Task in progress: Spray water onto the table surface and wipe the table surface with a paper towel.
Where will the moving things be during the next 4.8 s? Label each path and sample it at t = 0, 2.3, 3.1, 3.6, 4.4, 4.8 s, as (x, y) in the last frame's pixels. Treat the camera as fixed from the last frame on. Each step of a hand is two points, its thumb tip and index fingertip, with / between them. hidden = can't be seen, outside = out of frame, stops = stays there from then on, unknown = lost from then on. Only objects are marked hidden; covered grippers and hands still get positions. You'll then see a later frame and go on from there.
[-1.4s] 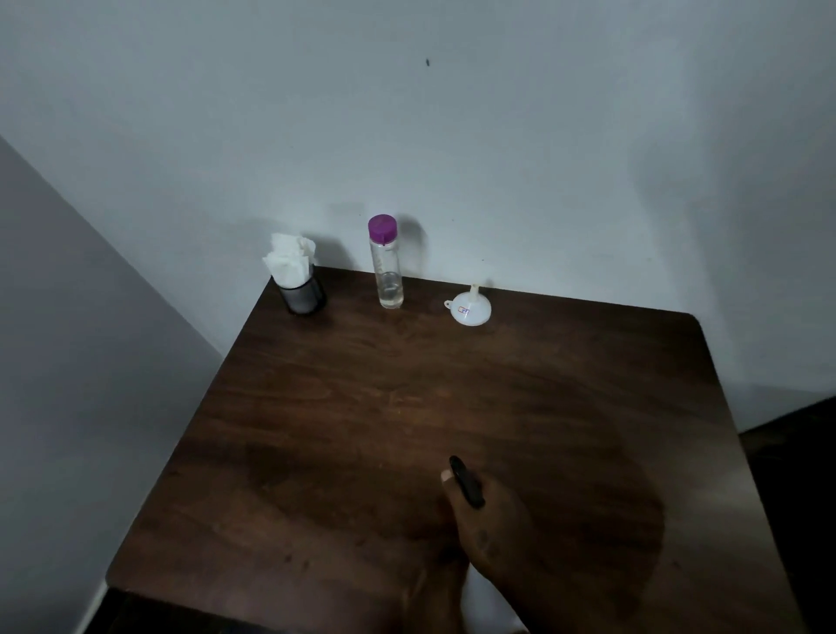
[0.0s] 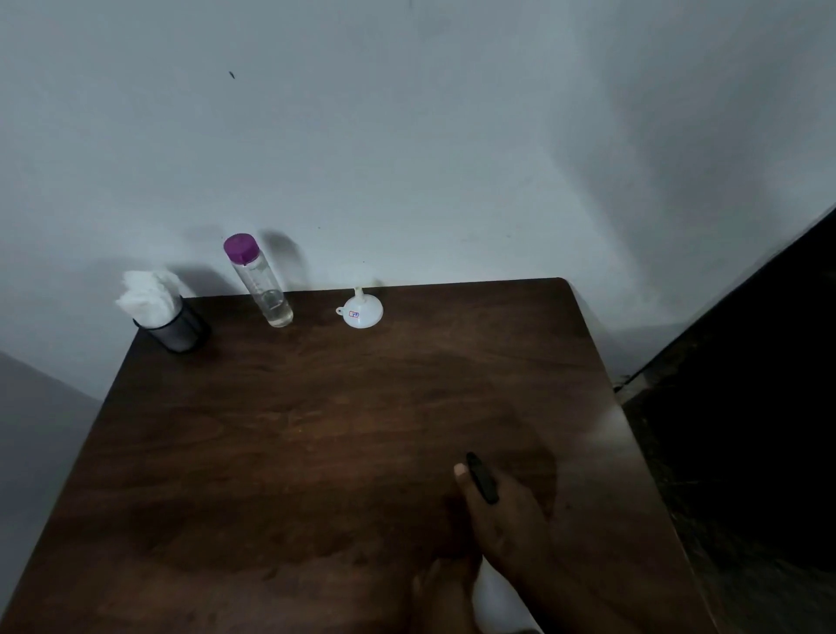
white spray bottle with black trigger: hidden hidden (425, 358) (438, 301) stops

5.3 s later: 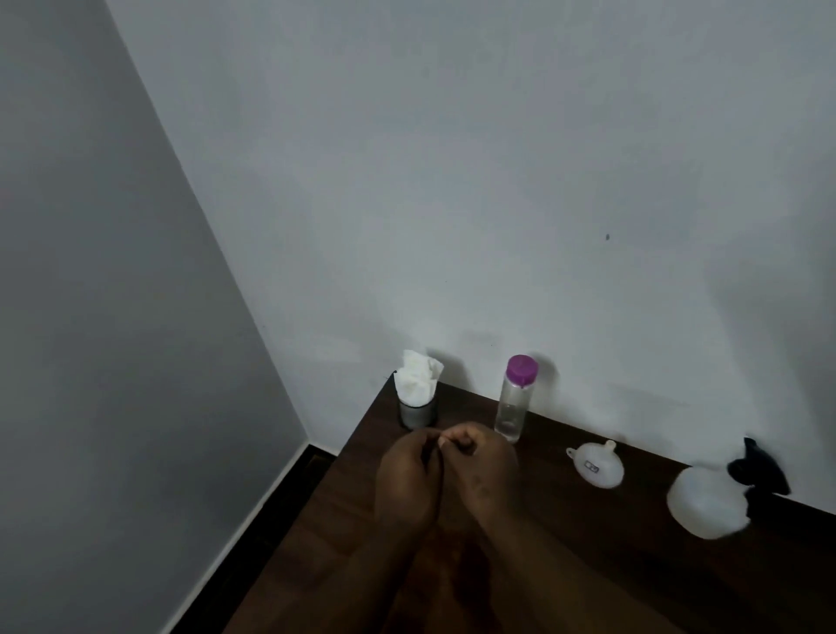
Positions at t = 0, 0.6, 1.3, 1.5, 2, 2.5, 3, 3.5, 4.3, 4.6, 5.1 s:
folded white paper towel: hidden hidden (406, 388) (407, 389) (404, 383) (418, 394) (453, 516) (450, 513) (530, 535) (564, 544) (478, 497)
left hand: (436, 448)/(439, 435) (401, 393)/(402, 385) (399, 400)/(404, 386) (393, 397)/(398, 399) (404, 391)/(408, 381) (404, 399)/(402, 401) (424, 504)/(419, 489) (432, 570)/(434, 520) unknown
right hand: (441, 441)/(439, 442) (422, 390)/(422, 393) (411, 392)/(409, 385) (409, 391)/(406, 386) (406, 374)/(405, 377) (447, 368)/(446, 366) (498, 521)/(501, 515) (434, 588)/(453, 546) unknown

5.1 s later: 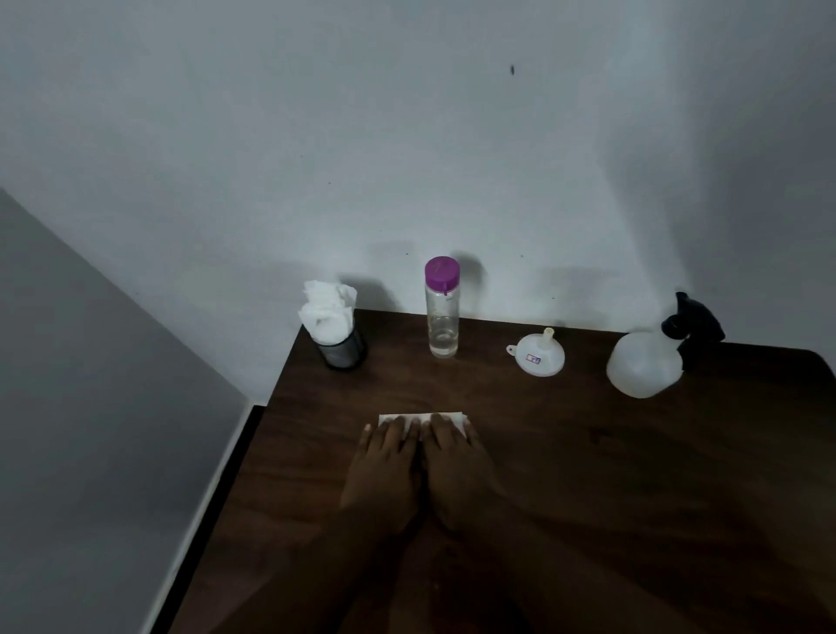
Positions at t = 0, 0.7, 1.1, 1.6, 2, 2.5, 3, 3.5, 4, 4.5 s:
folded white paper towel: (422, 422) (459, 441) (538, 433) (582, 450) (537, 451) (542, 473) (621, 446) (706, 477) (630, 478) (504, 455)
left hand: (422, 464)/(419, 416) (468, 482)/(460, 431) (544, 476)/(535, 426) (580, 493)/(576, 442) (539, 506)/(531, 447) (567, 548)/(532, 475) (642, 500)/(614, 444) (716, 533)/(695, 469) (639, 534)/(618, 469) (504, 496)/(495, 444)
right hand: (418, 466)/(421, 412) (457, 482)/(454, 433) (536, 478)/(534, 426) (575, 501)/(579, 445) (534, 496)/(534, 444) (540, 525)/(548, 455) (628, 494)/(619, 443) (705, 544)/(707, 477) (628, 541)/(626, 474) (503, 509)/(498, 452)

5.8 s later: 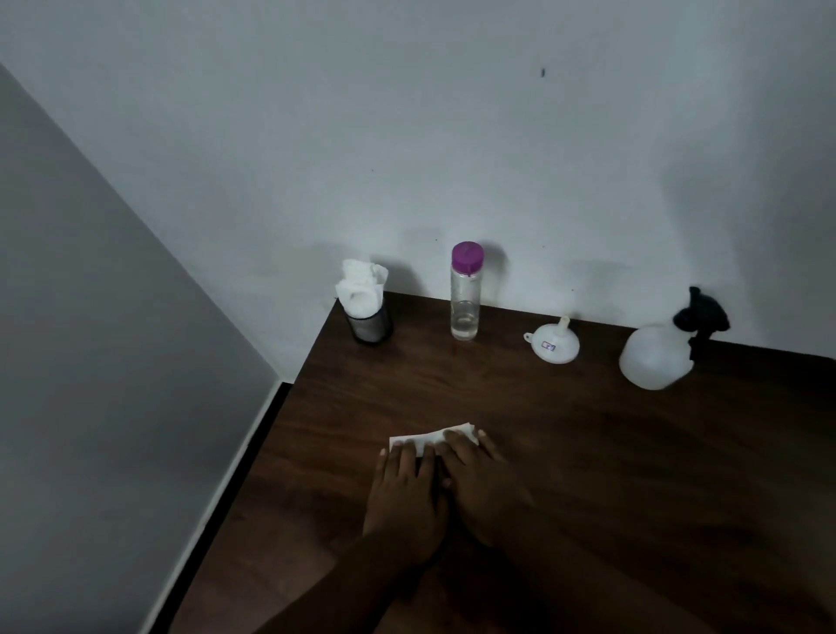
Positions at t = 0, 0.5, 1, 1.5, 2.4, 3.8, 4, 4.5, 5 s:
folded white paper towel: (432, 441) (520, 450) (610, 454) (694, 474) (697, 504) (441, 439) (413, 436) (384, 454) (413, 480)
left hand: (446, 482)/(432, 435) (540, 494)/(518, 442) (634, 498)/(607, 446) (716, 521)/(691, 467) (697, 551)/(684, 493) (440, 477)/(436, 433) (414, 472)/(409, 431) (386, 498)/(378, 453) (423, 525)/(408, 478)
right hand: (447, 499)/(438, 454) (533, 502)/(518, 453) (640, 513)/(623, 483) (710, 520)/(695, 474) (700, 554)/(698, 543) (440, 478)/(436, 440) (412, 473)/(406, 437) (391, 491)/(379, 454) (430, 519)/(418, 474)

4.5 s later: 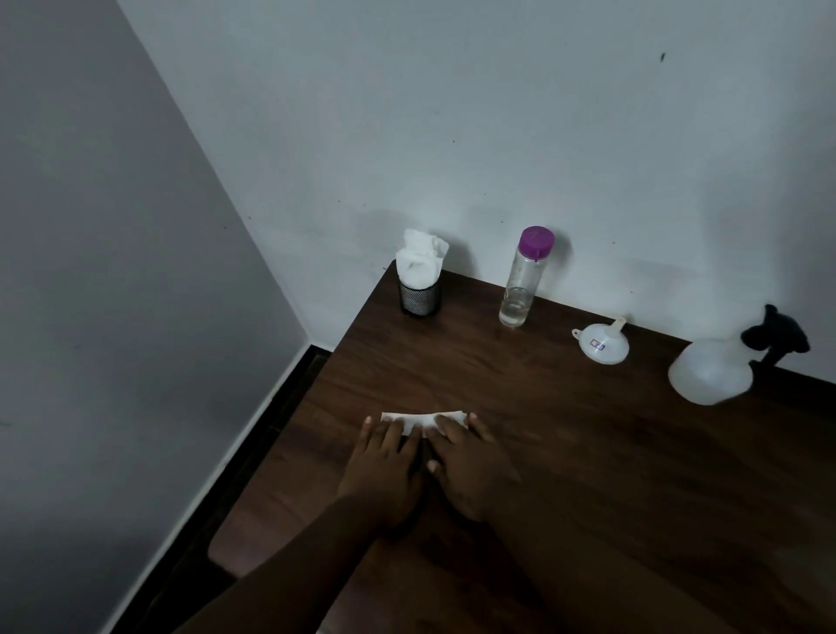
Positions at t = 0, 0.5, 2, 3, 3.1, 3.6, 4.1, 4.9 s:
folded white paper towel: (425, 422) (450, 451) (712, 523) (724, 561) (702, 554) (592, 514) (496, 472) (418, 469)
left hand: (423, 464)/(417, 421) (455, 495)/(443, 449) (734, 584)/(706, 518) (709, 611)/(706, 544) (689, 606)/(687, 540) (573, 563)/(574, 502) (479, 523)/(482, 465) (409, 543)/(403, 488)
right hand: (430, 458)/(420, 421) (464, 490)/(455, 447) (739, 579)/(714, 527) outside/(719, 604) outside/(692, 593) (580, 557)/(587, 506) (485, 515)/(492, 469) (426, 511)/(420, 464)

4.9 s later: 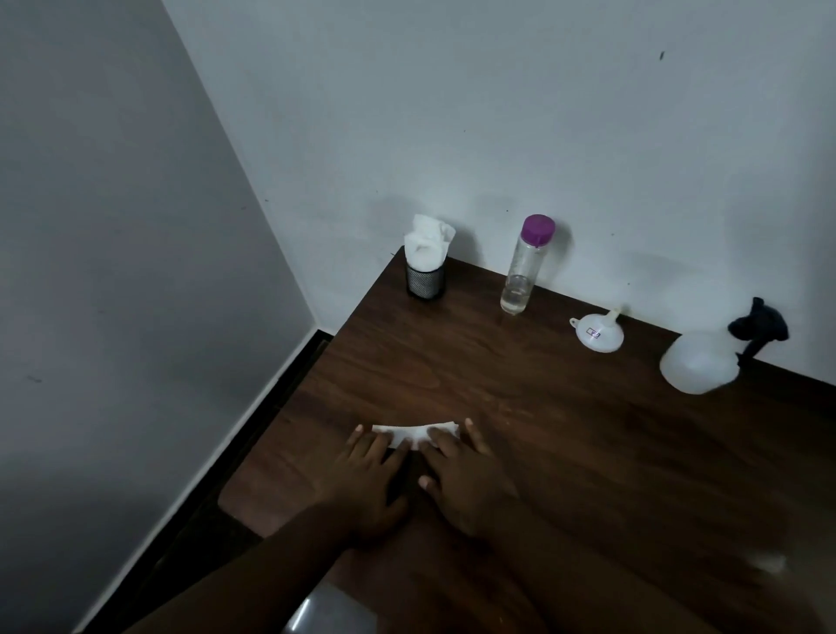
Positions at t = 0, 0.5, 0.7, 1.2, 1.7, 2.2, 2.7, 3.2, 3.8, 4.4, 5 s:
folded white paper towel: (415, 435) (463, 475) (498, 487) (608, 509) (716, 537) (740, 571) (631, 549) (507, 488) (402, 457) (444, 503) (571, 552)
left hand: (404, 500)/(401, 453) (472, 549)/(449, 495) (508, 576)/(480, 519) (622, 608)/(589, 544) (737, 619)/(705, 534) (725, 622)/(721, 553) (607, 601)/(616, 536) (482, 537)/(490, 482) (375, 529)/(375, 487) (452, 584)/(436, 523) outside/(554, 594)
right hand: (420, 472)/(418, 431) (484, 512)/(470, 472) (525, 528)/(508, 488) (640, 558)/(615, 512) (745, 605)/(729, 568) outside/(729, 595) outside/(625, 622) (482, 577)/(504, 532) (399, 503)/(401, 455) (469, 544)/(454, 503) (606, 600)/(576, 548)

